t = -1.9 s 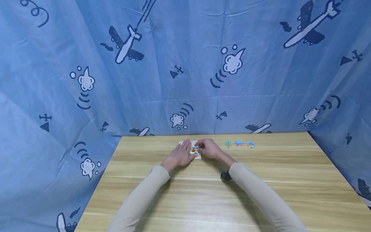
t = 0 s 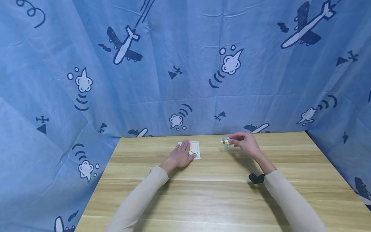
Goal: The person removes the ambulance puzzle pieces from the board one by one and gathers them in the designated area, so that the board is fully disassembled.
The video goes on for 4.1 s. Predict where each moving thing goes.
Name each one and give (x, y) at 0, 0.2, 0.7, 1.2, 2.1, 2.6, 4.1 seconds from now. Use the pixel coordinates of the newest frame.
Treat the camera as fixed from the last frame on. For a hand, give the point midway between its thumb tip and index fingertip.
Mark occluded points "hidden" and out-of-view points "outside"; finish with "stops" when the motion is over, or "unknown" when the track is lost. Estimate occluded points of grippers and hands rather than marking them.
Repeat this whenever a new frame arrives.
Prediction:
puzzle piece with red cross: (225, 141) (229, 141) (242, 145) (250, 149) (251, 151) stops
right hand: (235, 139) (240, 139) (252, 143) (259, 147) (261, 150) stops

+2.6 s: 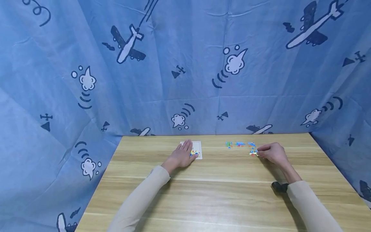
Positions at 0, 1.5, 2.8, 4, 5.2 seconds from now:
right hand: (264, 151) (264, 150) (229, 141) (200, 145) (197, 149)

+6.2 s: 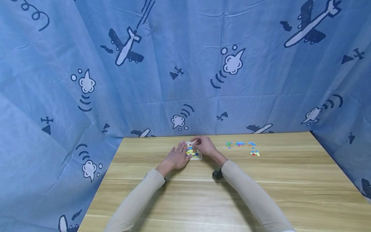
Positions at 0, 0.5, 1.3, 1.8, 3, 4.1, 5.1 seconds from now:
yellow puzzle piece with red siren: (191, 150) (190, 149) (193, 145) (203, 141) (240, 147) (242, 152) (243, 152)
right hand: (199, 145) (198, 147) (203, 143) (212, 138) (249, 145) (252, 151) (252, 151)

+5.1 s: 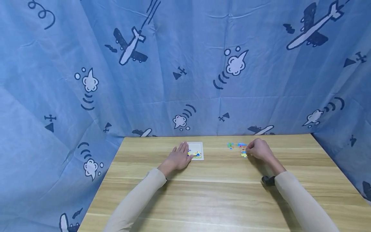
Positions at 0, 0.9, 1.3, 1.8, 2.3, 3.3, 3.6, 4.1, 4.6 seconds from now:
right hand: (253, 152) (235, 140) (219, 140) (203, 141) (195, 146) (194, 151) stops

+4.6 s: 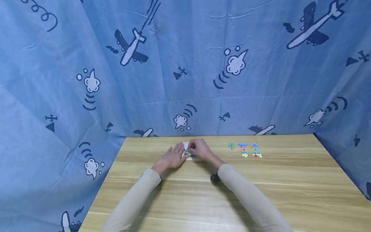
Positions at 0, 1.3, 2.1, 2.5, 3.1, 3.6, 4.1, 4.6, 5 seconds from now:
puzzle piece with blue windshield: (187, 150) (204, 140) (226, 147) (232, 152) (234, 153) stops
right hand: (196, 150) (212, 138) (235, 145) (241, 149) (242, 151) (241, 152) (242, 152) (236, 147) (221, 147)

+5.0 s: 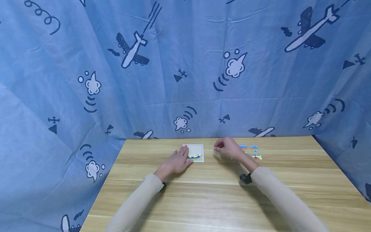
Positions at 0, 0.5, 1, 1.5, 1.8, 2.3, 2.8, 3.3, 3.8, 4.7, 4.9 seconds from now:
yellow puzzle piece with blue wheel: (199, 157) (199, 157) (198, 157) (199, 157) (198, 156) (198, 156) (199, 157) (199, 155) (208, 151) (236, 154) (242, 154)
right hand: (221, 148) (207, 153) (204, 157) (205, 157) (205, 157) (207, 155) (208, 157) (208, 154) (216, 151) (245, 152) (251, 154)

